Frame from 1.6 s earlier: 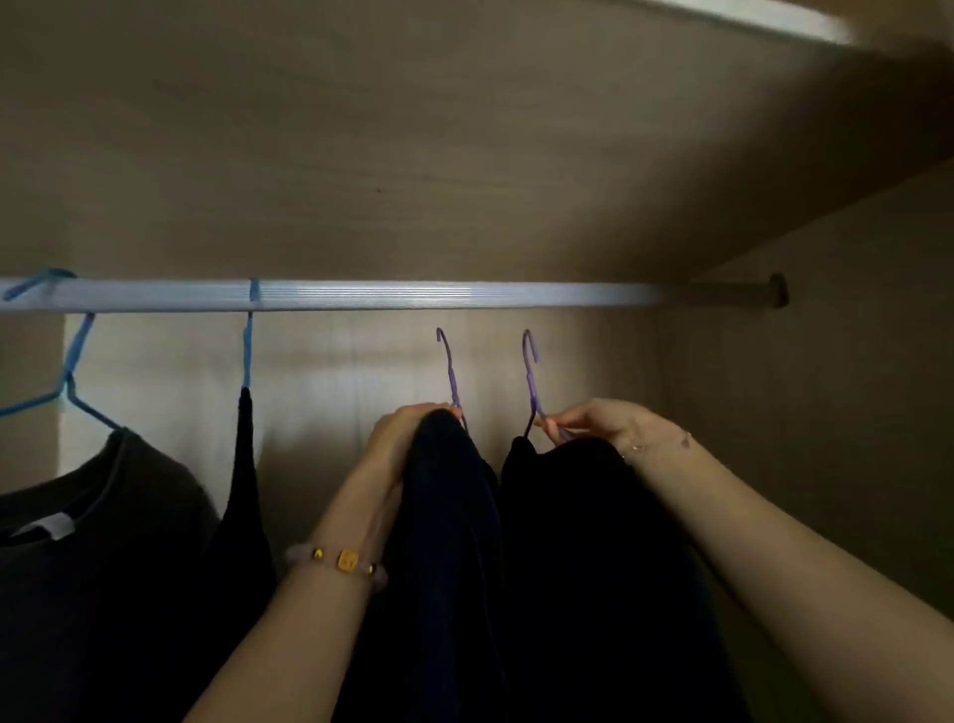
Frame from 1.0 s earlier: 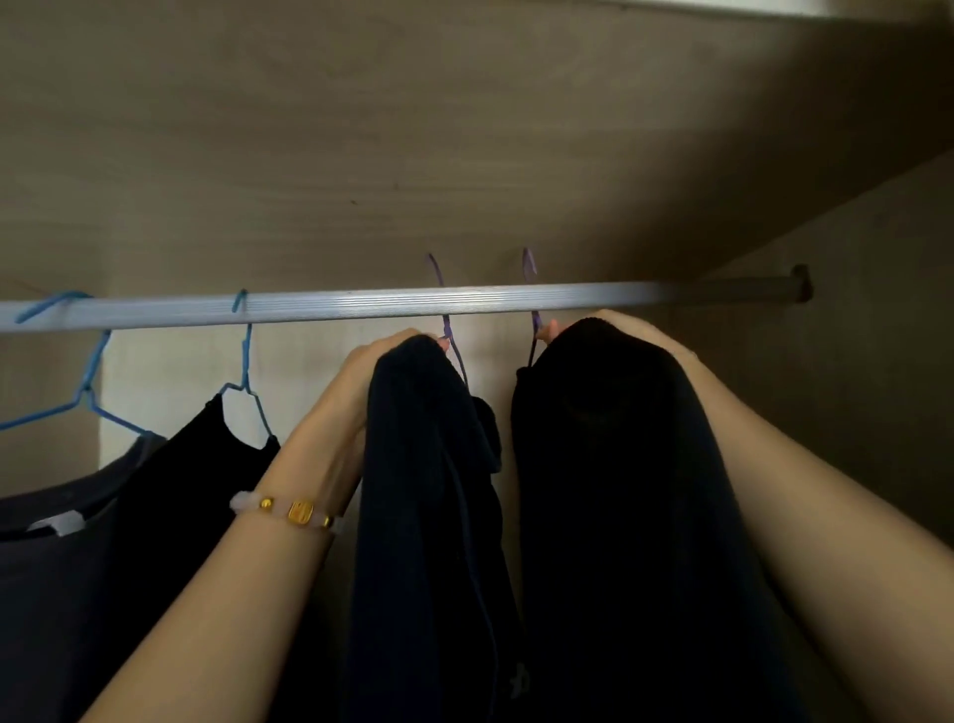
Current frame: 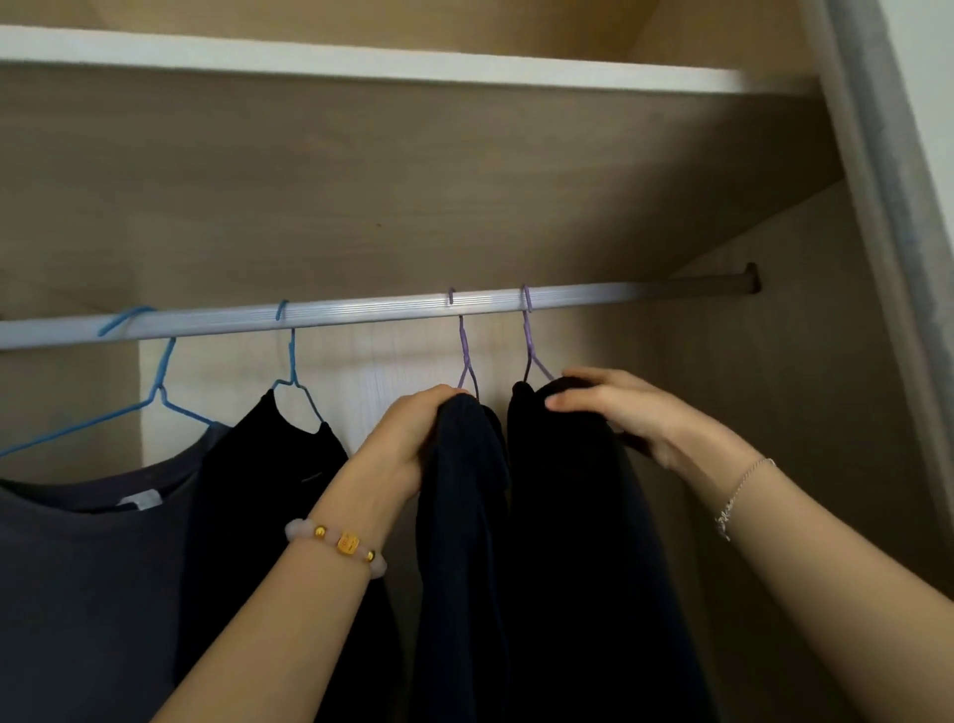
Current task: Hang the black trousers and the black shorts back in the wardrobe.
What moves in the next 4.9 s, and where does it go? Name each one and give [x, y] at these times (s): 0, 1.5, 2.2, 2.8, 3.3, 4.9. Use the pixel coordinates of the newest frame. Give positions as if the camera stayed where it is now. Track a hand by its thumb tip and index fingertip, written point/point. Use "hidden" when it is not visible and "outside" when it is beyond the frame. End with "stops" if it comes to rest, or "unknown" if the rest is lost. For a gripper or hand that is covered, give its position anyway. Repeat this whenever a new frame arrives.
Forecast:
navy-black shorts on purple hanger: [464, 566] [436, 585] [478, 537] [429, 682] outside hidden
black trousers on purple hanger: [593, 566] [563, 588] [626, 552] [621, 619] [485, 662] outside
left hand: [474, 396]/[476, 406] [453, 417]/[450, 426] [494, 365]/[489, 370] [443, 523]/[446, 520] [337, 627]/[353, 572] unknown
right hand: [542, 405]/[544, 384] [561, 390]/[587, 392] [581, 433]/[573, 408] [579, 446]/[545, 404] [463, 475]/[429, 428] [467, 480]/[449, 468]

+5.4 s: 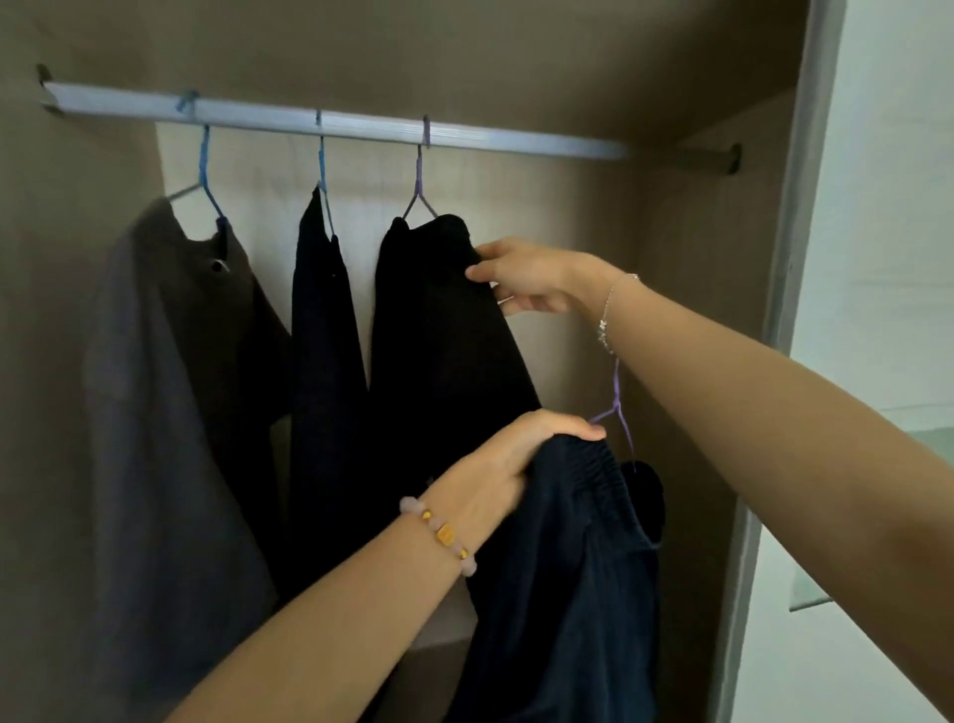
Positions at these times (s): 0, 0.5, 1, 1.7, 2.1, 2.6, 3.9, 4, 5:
navy-black shorts on purple hanger: [566, 596] [572, 473] [522, 400] [526, 389] [501, 379] [502, 359] [554, 376] stops
black trousers on purple hanger: [440, 395] [479, 351] [459, 386] [459, 386] [459, 386] [435, 358] [433, 367] [433, 367] [456, 371]
black T-shirt on blue hanger: [325, 395] [325, 395] [325, 395] [325, 395] [325, 395] [325, 395] [325, 395] [325, 395] [364, 378]
left hand: [610, 439]/[610, 444] [593, 350]/[585, 345] [570, 242]/[570, 239] [542, 218]/[538, 226] [471, 184]/[481, 168] [457, 237]/[435, 230] [388, 182]/[395, 163] [356, 173]/[360, 147] [344, 204]/[330, 196]
right hand: [472, 278]/[453, 279] [527, 250]/[525, 270] [627, 293]/[613, 296] [620, 323]/[612, 328] [590, 266]/[577, 260] [491, 242]/[506, 229] [450, 188]/[471, 161] [414, 199]/[448, 185] [466, 257]/[460, 234]

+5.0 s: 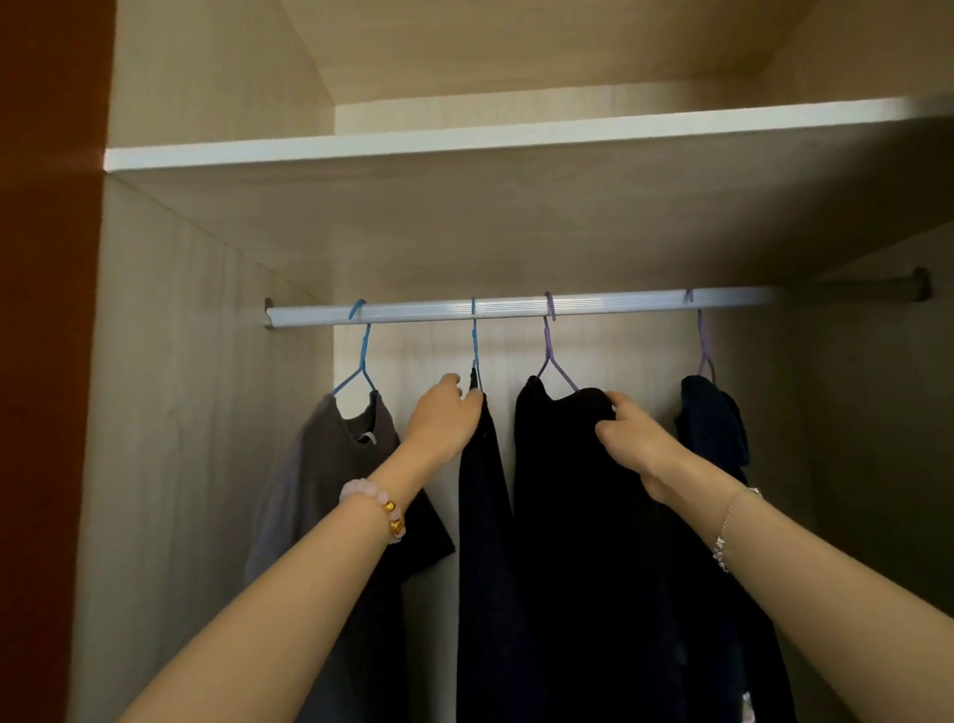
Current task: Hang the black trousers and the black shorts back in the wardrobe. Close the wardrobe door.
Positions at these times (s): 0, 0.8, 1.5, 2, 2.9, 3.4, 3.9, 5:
black trousers on purple hanger: [593, 559] [587, 588] [568, 616] [568, 616] [568, 616] [568, 616] [568, 616] hidden
black T-shirt on blue hanger: [489, 559] [490, 584] [469, 568] [446, 574] [452, 652] [452, 652] [452, 652] hidden
grey T-shirt on blue hanger: [328, 499] [303, 600] [276, 587] [295, 581] [292, 657] stops
white sliding wardrobe door: outside outside outside outside outside outside outside [534, 619]
left hand: [474, 387]/[462, 376] [293, 418]/[285, 420] [280, 418]/[279, 417] [284, 413]/[278, 414] outside outside outside outside
right hand: [597, 429]/[587, 401] [573, 420]/[590, 369] [464, 422]/[457, 416] [431, 410]/[431, 406] outside outside outside outside

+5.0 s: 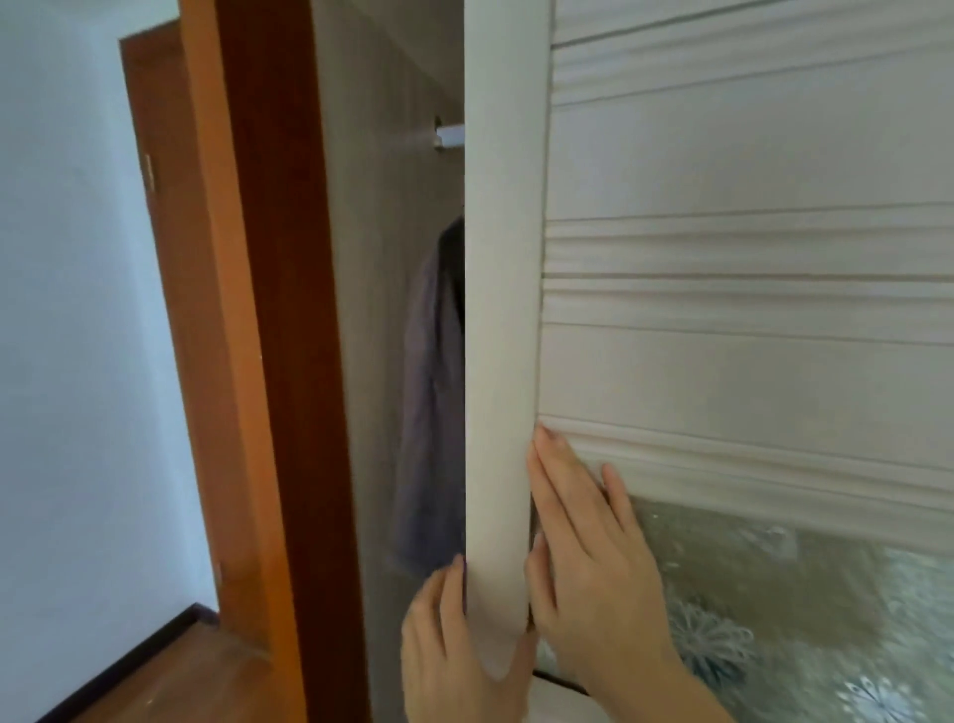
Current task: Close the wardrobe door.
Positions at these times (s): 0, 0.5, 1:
white sliding wardrobe door: [708, 365] [518, 344] [602, 342]
left hand: [533, 641]/[489, 595] [345, 552]/[272, 529] [241, 569]/[212, 515]
right hand: [547, 531]/[534, 444] [362, 505]/[353, 438] [386, 508]/[362, 460]

